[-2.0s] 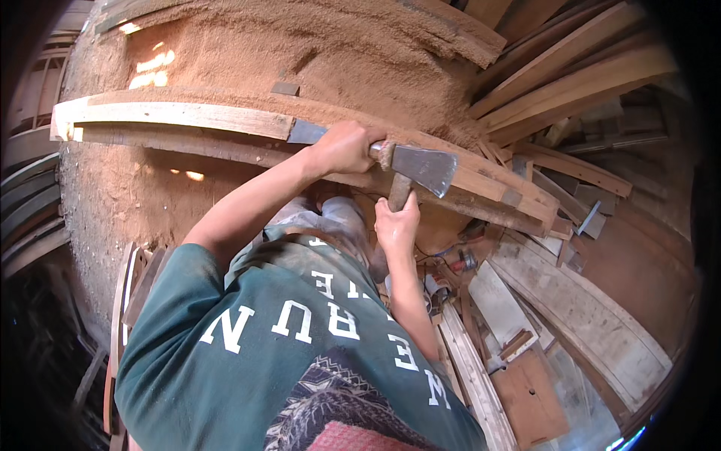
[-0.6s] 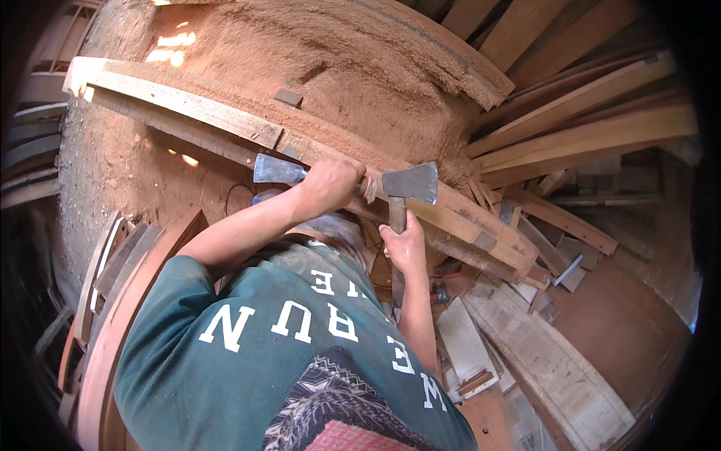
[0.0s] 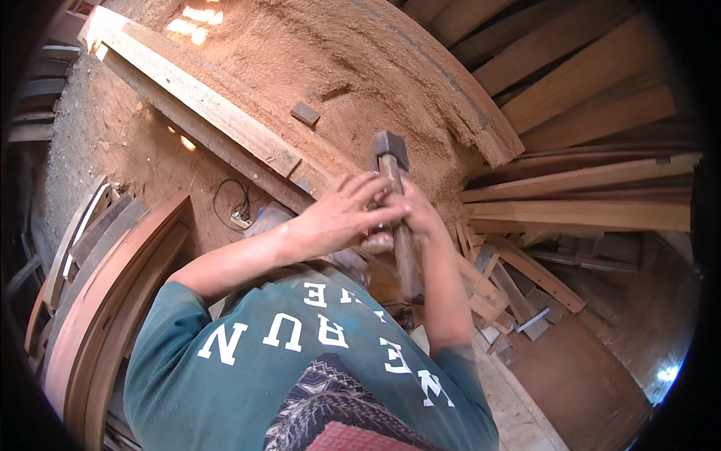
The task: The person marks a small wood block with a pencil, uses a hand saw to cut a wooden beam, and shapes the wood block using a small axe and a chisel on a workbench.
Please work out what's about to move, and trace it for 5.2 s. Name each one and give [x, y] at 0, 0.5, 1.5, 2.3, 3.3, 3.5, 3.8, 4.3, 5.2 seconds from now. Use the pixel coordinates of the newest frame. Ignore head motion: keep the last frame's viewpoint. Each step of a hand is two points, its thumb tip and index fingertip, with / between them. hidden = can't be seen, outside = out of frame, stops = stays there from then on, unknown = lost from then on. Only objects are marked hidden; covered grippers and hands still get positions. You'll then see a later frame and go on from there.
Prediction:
small axe with wooden handle: [391, 177] [346, 110] [346, 124] stops
wide-blade chisel: [377, 239] [369, 189] [358, 131] stops
small wood block: [305, 114] [305, 114] [360, 127] [309, 179] [293, 185] [265, 185] [274, 183] [299, 185] [302, 186]
left hand: [373, 229]/[407, 208] [201, 181]/[195, 161] [255, 158]/[247, 148] [310, 179]/[305, 179] [284, 186]/[279, 169] [254, 187]/[251, 170] [265, 184]/[263, 167] [285, 185]/[283, 173] [285, 184]/[286, 175]
right hand: [380, 196]/[376, 180] [345, 133]/[354, 120] [355, 146]/[378, 128] [316, 194]/[323, 164] [307, 228]/[310, 222] [294, 217]/[311, 195] [280, 226]/[294, 215] [309, 200]/[296, 203] [309, 207]/[300, 212]

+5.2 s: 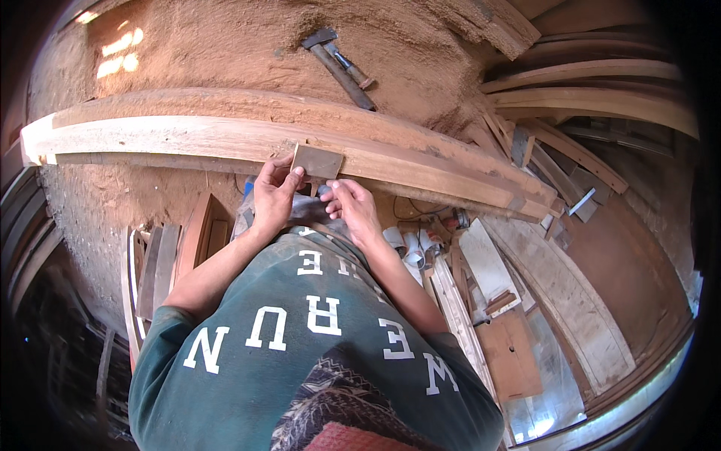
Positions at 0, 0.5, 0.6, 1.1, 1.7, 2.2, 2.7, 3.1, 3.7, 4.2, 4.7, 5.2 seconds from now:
small wood block: [318, 162] [318, 162] [318, 162] [317, 161] [314, 161] [311, 161] [313, 162] [314, 164] [314, 164] [314, 164] [312, 175] [306, 231]
dark pencil: hidden hidden hidden hidden hidden [534, 156] [341, 109] [337, 112] [336, 114] [334, 116] [354, 189] [417, 242]
left hand: [299, 169]/[295, 157] [300, 169]/[297, 158] [299, 169]/[297, 158] [297, 168]/[294, 156] [295, 168]/[292, 158] [293, 168]/[289, 159] [296, 168]/[291, 161] [297, 170]/[294, 163] [297, 172]/[294, 164] [298, 170]/[294, 164] [297, 168]/[301, 141] [302, 257]/[312, 220]
right hand: [336, 180]/[328, 186] [332, 175]/[325, 181] [331, 182]/[325, 186] [560, 243]/[579, 208] [634, 391]/[660, 354] [480, 158]/[487, 146] [320, 123]/[317, 128] [316, 128]/[313, 133] [315, 129]/[312, 133] [314, 129]/[311, 131] [323, 171]/[318, 155] [358, 249]/[343, 241]

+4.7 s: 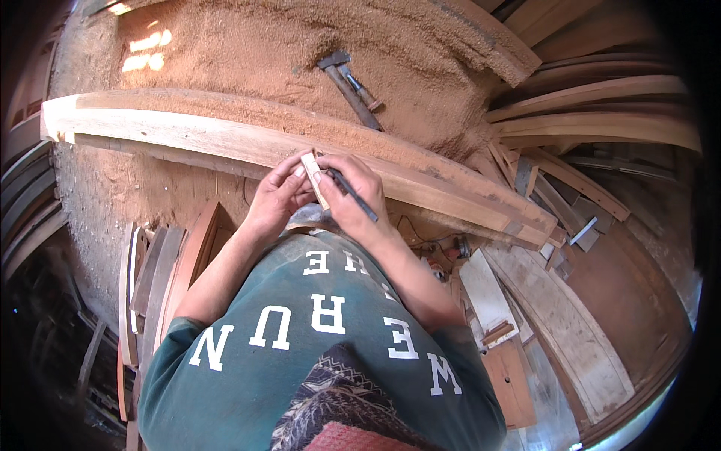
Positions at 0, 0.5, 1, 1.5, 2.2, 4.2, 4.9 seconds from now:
small wood block: [315, 179] [303, 221] [287, 236] [280, 237] [263, 244] [371, 296] [431, 288]
dark pencil: [353, 194] [401, 229] [402, 264] [392, 272] [377, 284] hidden hidden
left hand: [303, 172]/[309, 150] [298, 245]/[311, 213] [293, 255]/[288, 231] [285, 257]/[282, 232] [267, 261]/[268, 240] [369, 301]/[377, 288] [421, 293]/[423, 285]
right hand: [325, 175]/[322, 160] [347, 234]/[334, 223] [358, 260]/[355, 244] [338, 258]/[338, 247] [325, 272]/[324, 263] unknown

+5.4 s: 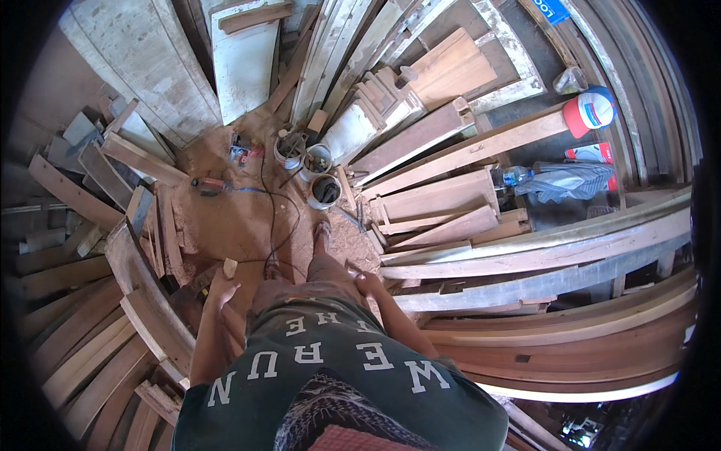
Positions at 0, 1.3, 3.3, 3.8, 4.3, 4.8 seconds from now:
small wood block: [230, 268] [210, 134] hidden hidden outside outside
left hand: [239, 281]/[228, 268] [220, 134]/[208, 130] unknown
right hand: [354, 279]/[358, 271] [348, 221]/[350, 221] [366, 34]/[369, 38] [364, 32]/[368, 34] [376, 33]/[379, 34] [378, 29]/[383, 29]

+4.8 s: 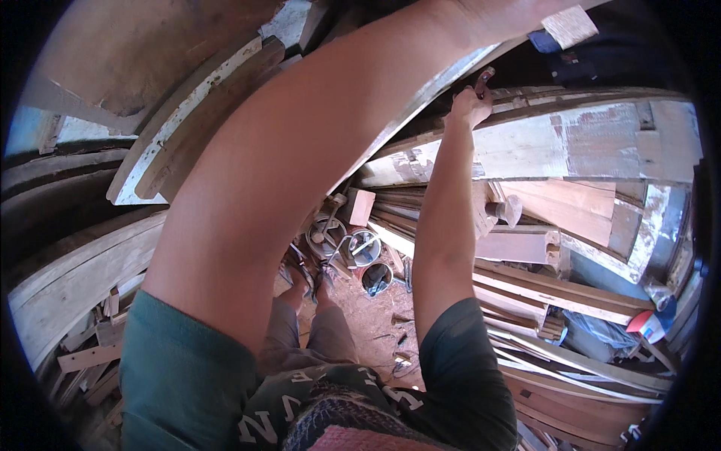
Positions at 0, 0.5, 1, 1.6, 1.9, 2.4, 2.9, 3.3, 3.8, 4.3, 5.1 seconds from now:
small wood block: [569, 27] [314, 322] [256, 371] [262, 430] [275, 441] [366, 416] [427, 356] [438, 435] hidden hidden outside
hand saw with red handle: [481, 86] [496, 216] [409, 350] [238, 424] outside outside outside outside outside outside outside
left hand: [550, 1]/outside [464, 43]/[482, 14] [268, 373]/[256, 373] [267, 428]/[267, 429] [276, 438]/[279, 440] [361, 417]/[370, 409] [415, 360]/[426, 347] [425, 437]/[428, 435] outside unknown
right hand: [473, 90]/[479, 84] [504, 258]/[527, 234] [471, 370]/[490, 334] [270, 430]/[265, 429] outside outside outside outside outside outside outside

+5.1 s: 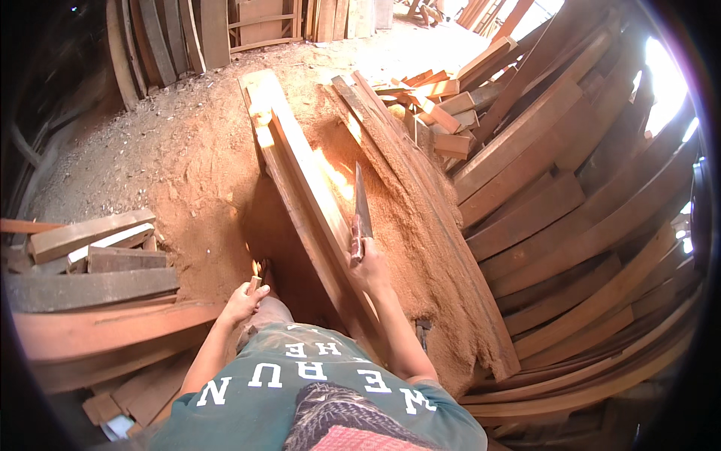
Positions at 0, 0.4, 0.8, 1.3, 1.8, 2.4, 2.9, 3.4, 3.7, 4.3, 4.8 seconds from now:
small wood block: [255, 284] [207, 233] [235, 176] [261, 124] [289, 114] [286, 107] [285, 110] [285, 108] [289, 124] [285, 109] [284, 114]
hand saw with red handle: [360, 216] [353, 169] [356, 168] [361, 200] [362, 165] [321, 91] [305, 95] [308, 101] [314, 103] [317, 99] [310, 103]
left hand: [267, 288]/[260, 295] [217, 234]/[209, 238] [240, 181]/[229, 176] [265, 131]/[255, 125] [290, 118]/[288, 115] [285, 111]/[283, 106] [283, 114]/[280, 108] [284, 112]/[280, 105] [287, 128]/[282, 127] [284, 113]/[281, 107] [283, 108]/[278, 109]
right hand: [346, 252]/[359, 243] [310, 204]/[327, 191] [319, 205]/[328, 191] [331, 237]/[343, 225] [341, 187]/[353, 187] [324, 105]/[327, 106] [312, 107]/[316, 106] [316, 112]/[321, 111] stops

